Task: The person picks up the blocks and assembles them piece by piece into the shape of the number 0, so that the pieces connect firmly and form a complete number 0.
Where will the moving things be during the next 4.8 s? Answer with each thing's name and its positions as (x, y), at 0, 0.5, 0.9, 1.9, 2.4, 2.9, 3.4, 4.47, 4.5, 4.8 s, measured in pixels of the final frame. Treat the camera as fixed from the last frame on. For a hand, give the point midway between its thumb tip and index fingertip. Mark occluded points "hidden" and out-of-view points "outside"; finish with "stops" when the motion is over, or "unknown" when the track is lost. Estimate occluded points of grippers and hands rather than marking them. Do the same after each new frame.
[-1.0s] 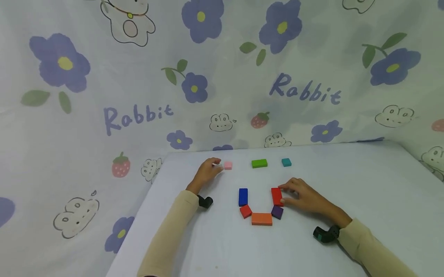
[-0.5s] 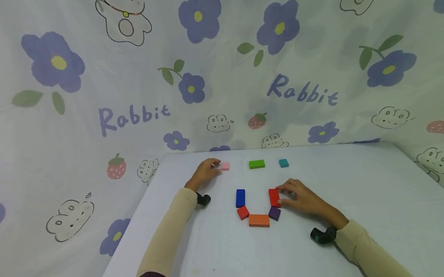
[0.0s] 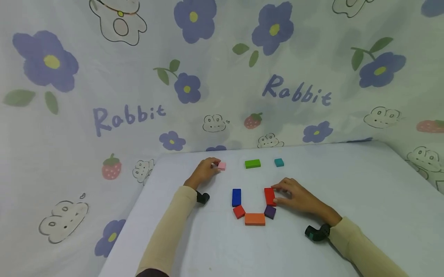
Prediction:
small pink square block: (222, 165) (222, 165) (224, 166) (236, 180) (238, 182) stops
left hand: (213, 167) (213, 167) (215, 167) (227, 181) stops

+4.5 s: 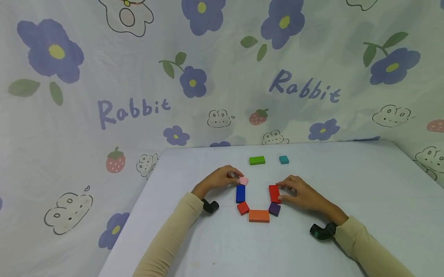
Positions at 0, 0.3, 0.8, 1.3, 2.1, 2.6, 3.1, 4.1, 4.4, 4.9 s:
left hand: (234, 181) (233, 179) (234, 186) stops
right hand: (270, 194) (270, 194) (271, 194) (271, 195) (271, 192) (282, 173) (283, 161) (281, 161) stops

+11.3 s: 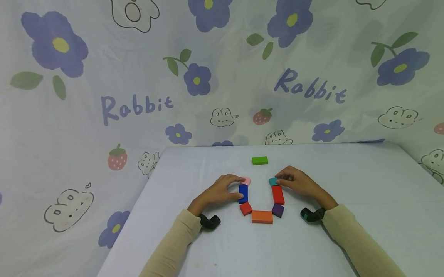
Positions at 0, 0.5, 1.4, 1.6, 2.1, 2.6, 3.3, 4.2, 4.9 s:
green rectangular block: (260, 160) (260, 160) (260, 160) (260, 160) (260, 161) (260, 161) (258, 162) (259, 175) (259, 177)

